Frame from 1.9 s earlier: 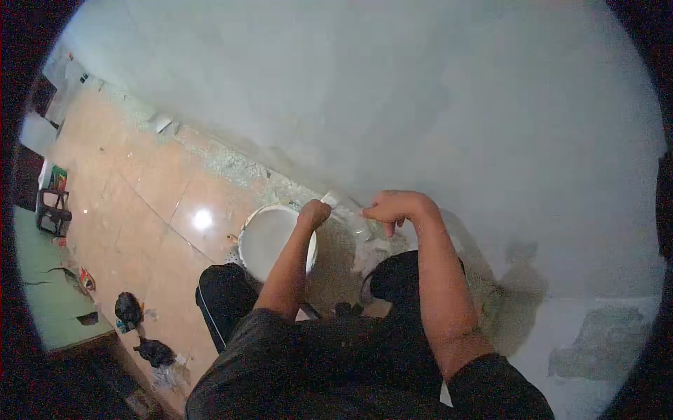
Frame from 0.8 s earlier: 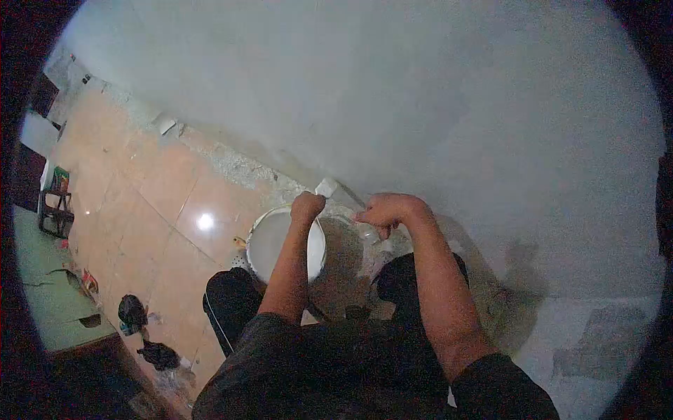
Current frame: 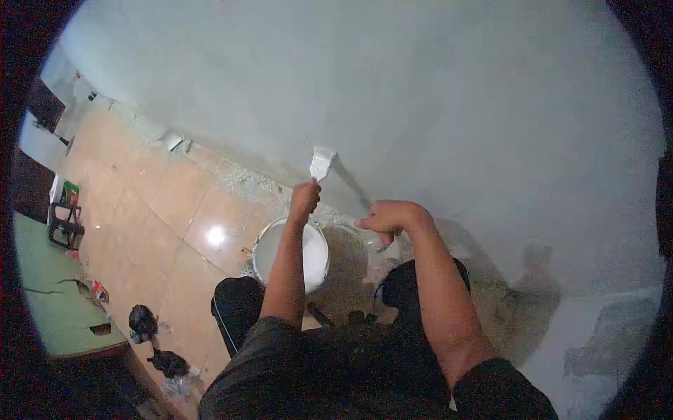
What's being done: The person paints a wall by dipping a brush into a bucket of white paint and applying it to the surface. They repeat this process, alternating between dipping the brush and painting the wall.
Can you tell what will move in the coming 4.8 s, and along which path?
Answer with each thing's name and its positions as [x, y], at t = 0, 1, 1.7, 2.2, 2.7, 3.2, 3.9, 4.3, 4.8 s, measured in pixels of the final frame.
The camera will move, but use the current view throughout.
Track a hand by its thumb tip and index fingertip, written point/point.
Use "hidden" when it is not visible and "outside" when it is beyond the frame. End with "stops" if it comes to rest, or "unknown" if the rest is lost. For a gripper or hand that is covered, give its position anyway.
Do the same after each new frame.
paintbrush with yellow handle: [320, 169] [333, 167] [348, 198] [351, 177] [356, 209] [360, 189] [347, 207] [357, 191] [355, 185]
left hand: [315, 178]/[319, 193] [327, 180]/[328, 197] [343, 202]/[334, 213] [346, 192]/[346, 205] [355, 218]/[347, 227] [352, 197]/[343, 214] [348, 224]/[338, 227] [354, 202]/[344, 213] [352, 196]/[352, 204]
right hand: [358, 225]/[382, 237] [355, 225]/[382, 236] [360, 223]/[384, 232] [372, 223]/[395, 234] [379, 221]/[405, 230] [380, 223]/[401, 235] [380, 220]/[403, 230] [378, 220]/[400, 232] [385, 219]/[409, 233]

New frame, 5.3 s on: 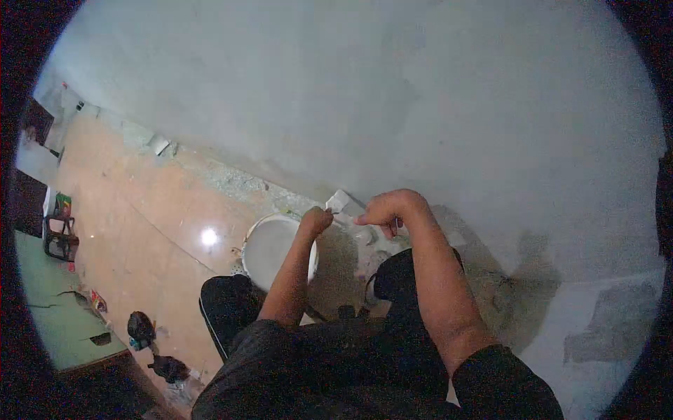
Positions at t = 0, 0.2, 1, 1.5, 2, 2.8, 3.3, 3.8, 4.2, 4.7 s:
paintbrush with yellow handle: [335, 204] [316, 189] [258, 216] [287, 252] [282, 254] [290, 245] [289, 239] [285, 241] [273, 243] [269, 262]
left hand: [331, 210]/[322, 219] [308, 208]/[307, 214] [257, 226]/[272, 241] [240, 247]/[235, 244] [224, 245]/[222, 242] [215, 246]/[213, 244] unknown
right hand: [357, 223]/[380, 231] [340, 228]/[368, 239] [285, 237]/[285, 236] [300, 262]/[306, 258] [285, 254]/[287, 258] [293, 249]/[292, 251] [292, 238]/[291, 246] [287, 246]/[289, 246] [281, 247]/[282, 249] [285, 267]/[285, 263]

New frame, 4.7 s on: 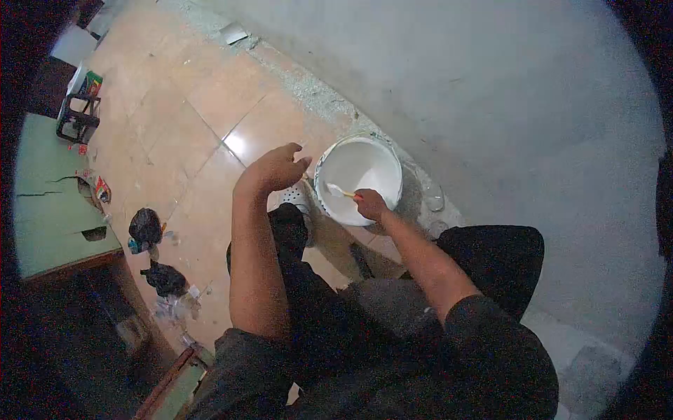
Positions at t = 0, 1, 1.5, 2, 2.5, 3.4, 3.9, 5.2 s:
paintbrush with yellow handle: [342, 193] [396, 172] [416, 182] [448, 193] [474, 193] [515, 193] [488, 185] [463, 183]
left hand: [306, 160]/[295, 149] [324, 203]/[332, 195] [423, 199]/[431, 204] [443, 217]/[439, 213] [469, 200]/[463, 211] [507, 202]/[493, 215] [486, 193]/[475, 202] [457, 195]/[452, 202]
right hand: [358, 203]/[357, 200] [420, 199]/[418, 204] [441, 221]/[425, 211] [532, 232]/[529, 245] [530, 230]/[520, 239] [528, 229]/[518, 234] [530, 224]/[520, 232] [525, 223]/[515, 232]

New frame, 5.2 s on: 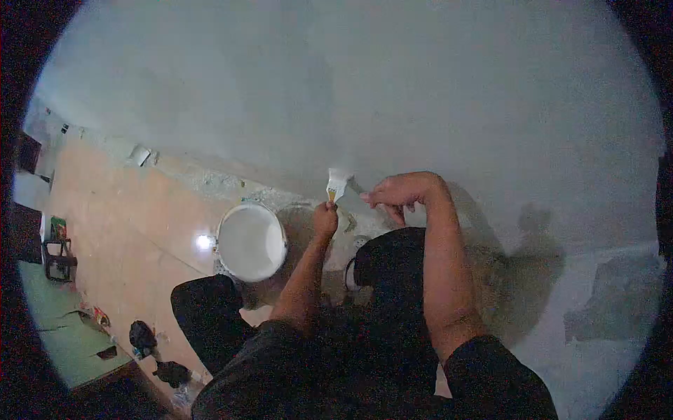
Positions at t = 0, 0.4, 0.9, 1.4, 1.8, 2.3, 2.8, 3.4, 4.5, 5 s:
paintbrush with yellow handle: [334, 189] [334, 209] [310, 186] [320, 197] [317, 192] [312, 182] [312, 201] [283, 167] [298, 167] [296, 164]
left hand: [331, 204]/[335, 211] [334, 218]/[331, 222] [308, 200]/[314, 212] [319, 209]/[318, 216] [314, 201]/[308, 210] [304, 191]/[310, 204] [316, 211]/[311, 214] [277, 180]/[283, 196] [293, 174]/[296, 193] [291, 174]/[302, 188]
right hand: [366, 198]/[378, 210] [360, 198]/[374, 208] [354, 199]/[369, 208] [351, 196]/[367, 207] [343, 198]/[361, 209] [341, 200]/[361, 208] [334, 195]/[355, 206] [330, 198]/[348, 208] [328, 195]/[345, 202] [336, 193]/[356, 202]

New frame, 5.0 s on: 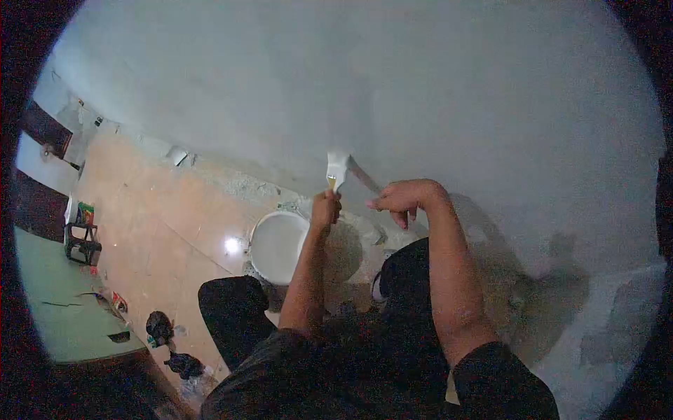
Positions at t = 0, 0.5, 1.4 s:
paintbrush with yellow handle: [334, 176] [347, 209] [320, 178]
left hand: [329, 186]/[338, 199] [345, 220]/[341, 224] [319, 189]/[324, 201]

